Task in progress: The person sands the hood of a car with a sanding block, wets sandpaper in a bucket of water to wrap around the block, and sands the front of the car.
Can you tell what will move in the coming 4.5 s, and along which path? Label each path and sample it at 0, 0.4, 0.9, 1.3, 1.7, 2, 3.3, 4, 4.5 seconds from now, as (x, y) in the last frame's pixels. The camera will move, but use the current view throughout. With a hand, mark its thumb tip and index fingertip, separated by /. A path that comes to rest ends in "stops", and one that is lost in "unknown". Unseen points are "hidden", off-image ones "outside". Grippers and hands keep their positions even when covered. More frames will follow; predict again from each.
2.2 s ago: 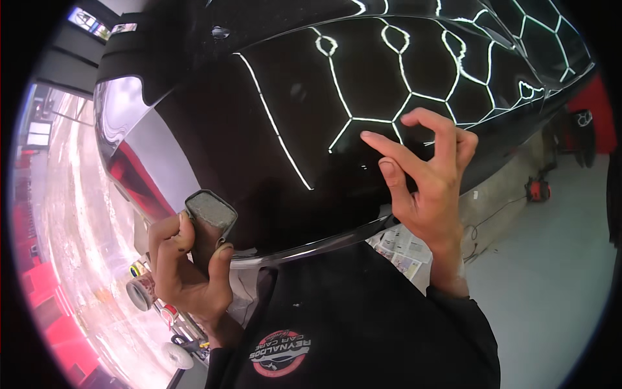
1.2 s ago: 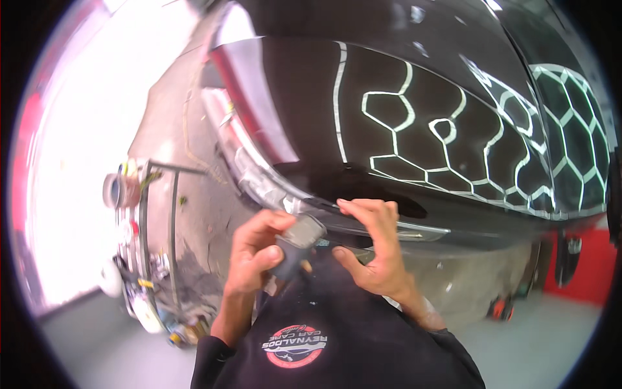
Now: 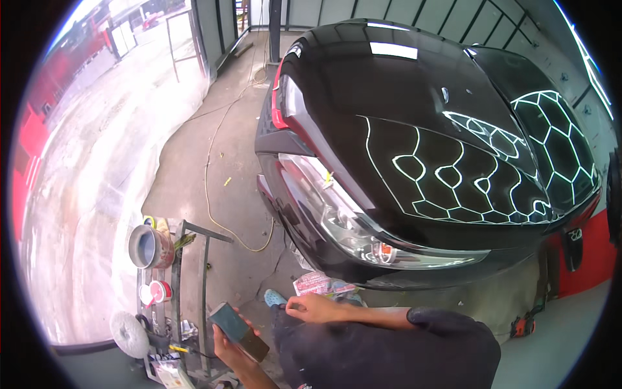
sanding block wrapped in grey sandpaper: (239, 333) (199, 323) (182, 263) (190, 209) (192, 170) (210, 131) (212, 122) (221, 110) (229, 102)
left hand: (208, 323)/(228, 308) (176, 310)/(192, 300) (164, 248)/(179, 242) (175, 191)/(191, 189) (183, 153)/(198, 154) (203, 114)/(218, 120) (221, 117)/(218, 122) (225, 110)/(222, 110) (237, 104)/(235, 104)
right hand: (290, 313)/(291, 308) (299, 303)/(302, 290) (278, 282)/(287, 278) (253, 255)/(254, 248) (240, 210)/(243, 215) (221, 172)/(231, 181) (237, 86)/(237, 91) (247, 130)/(250, 137) (214, 152)/(211, 156)

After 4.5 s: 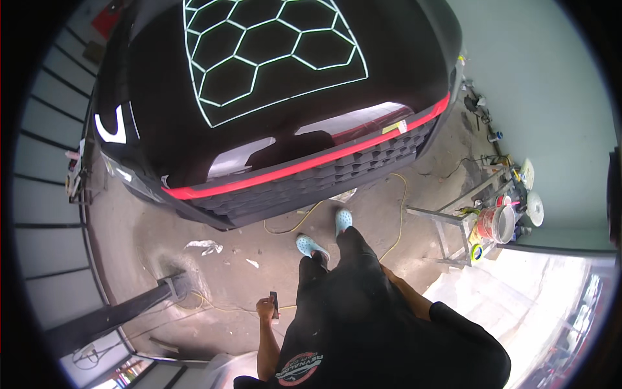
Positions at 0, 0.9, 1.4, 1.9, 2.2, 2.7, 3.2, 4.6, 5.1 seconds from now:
sanding block wrapped in grey sandpaper: (274, 304) (301, 307) (296, 309) (275, 295) (270, 293) (289, 298) (304, 306) (291, 305) (292, 306)
left hand: (270, 292)/(269, 296) (302, 297)/(295, 300) (296, 303)/(291, 307) (275, 285)/(272, 288) (268, 281)/(267, 286) (287, 291)/(285, 296) (301, 300)/(299, 305) (291, 302)/(289, 308) (292, 304)/(292, 308)
right hand: (373, 258)/(368, 265) (391, 275)/(388, 278) (383, 275)/(383, 278) (360, 251)/(361, 253) (364, 216)/(367, 224) (404, 133)/(408, 106) (396, 118)/(399, 77) (309, 147)/(305, 100) (330, 150)/(339, 153)

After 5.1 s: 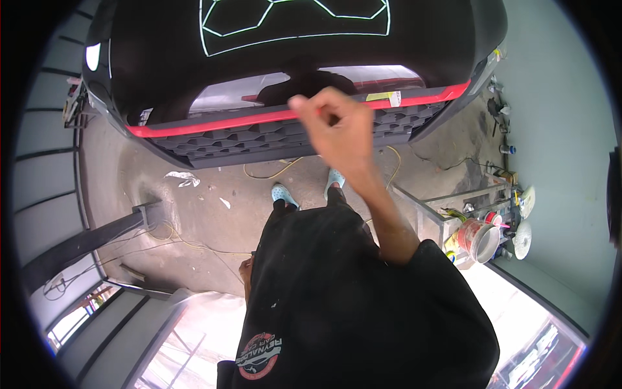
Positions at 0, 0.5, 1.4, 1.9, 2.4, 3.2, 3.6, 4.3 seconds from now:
sanding block wrapped in grey sandpaper: (253, 255) (254, 248) (232, 232) (215, 211) (220, 131) (232, 88) (250, 65) (251, 60)
left hand: (254, 253)/(253, 256) (253, 245)/(251, 249) (230, 217)/(225, 215) (212, 200)/(199, 186) (221, 112)/(203, 97) (245, 88)/(227, 80) (263, 69)/(249, 58) (266, 61)/(252, 47)
right hand: (297, 106)/(309, 112) (334, 78)/(337, 46) (280, 101)/(282, 48) (266, 102)/(272, 48) (328, 114)/(338, 121) (455, 101)/(446, 109) (456, 94)/(444, 97) (449, 91)/(441, 94)

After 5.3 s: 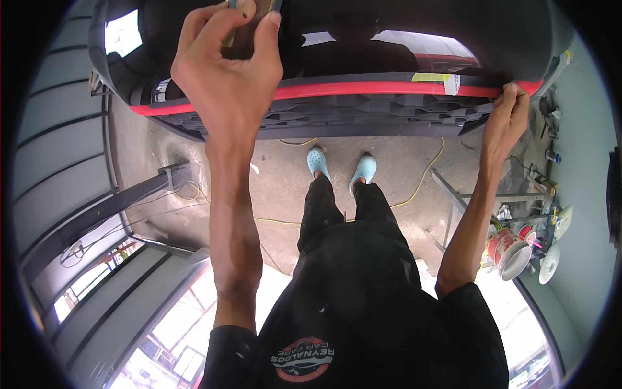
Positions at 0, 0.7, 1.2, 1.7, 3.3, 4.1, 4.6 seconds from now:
sanding block wrapped in grey sandpaper: (248, 24) (253, 16) (221, 21) (251, 30) (257, 37) (253, 34) (252, 32)
left hand: (272, 17)/(253, 12) (273, 18)/(256, 13) (246, 11)/(224, 8) (269, 25)/(249, 15) (276, 29)/(261, 20) (270, 29)/(256, 21) (272, 25)/(256, 19)

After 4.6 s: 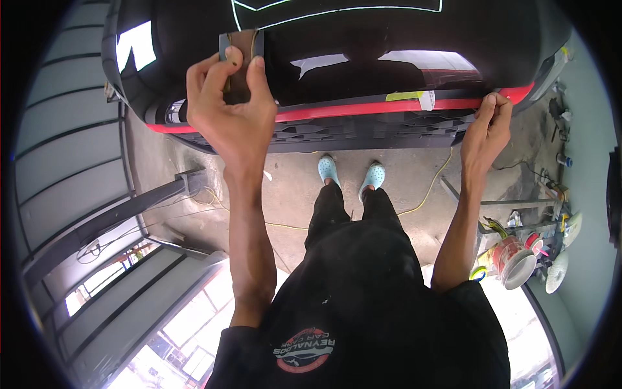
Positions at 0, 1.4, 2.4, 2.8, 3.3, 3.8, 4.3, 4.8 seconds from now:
sanding block wrapped in grey sandpaper: (242, 65) (204, 87) (243, 63) (239, 66) (244, 73) stops
left hand: (259, 57)/(244, 53) (216, 81)/(197, 75) (259, 63)/(232, 45) (253, 59)/(227, 44) (260, 62)/(231, 49) (262, 65)/(235, 53) (263, 64)/(235, 54) (261, 56)/(234, 47)
right hand: (490, 92)/(485, 96) (515, 108)/(502, 105) (519, 107)/(510, 101) (505, 105)/(497, 101) (504, 110)/(494, 107) (504, 118)/(493, 116) (505, 127)/(494, 121) (503, 133)/(491, 131)

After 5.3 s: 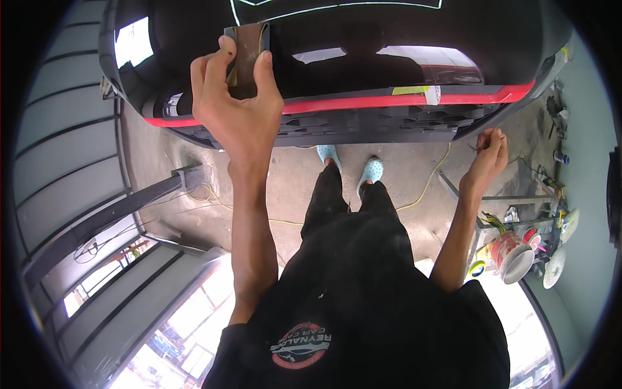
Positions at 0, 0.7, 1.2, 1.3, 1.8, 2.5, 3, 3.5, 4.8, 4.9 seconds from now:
sanding block wrapped in grey sandpaper: (247, 58) (248, 42) (201, 92) (202, 107) (218, 147) (234, 145) (227, 151) (242, 113) (278, 92) (277, 86)
left hand: (263, 45)/(236, 33) (265, 43)/(238, 32) (208, 82)/(181, 70) (211, 98)/(184, 85) (224, 150)/(201, 127) (240, 154)/(222, 122) (196, 137)/(234, 113) (245, 113)/(224, 97) (290, 110)/(261, 79) (291, 106)/(260, 75)
right hand: (498, 127)/(484, 133) (483, 132)/(469, 144) (404, 223)/(409, 223) (411, 222)/(401, 226) (347, 118)/(379, 139) (296, 37)/outside (439, 65)/(470, 53) (553, 77)/(556, 82) (560, 96)/(553, 85) (561, 97)/(554, 89)

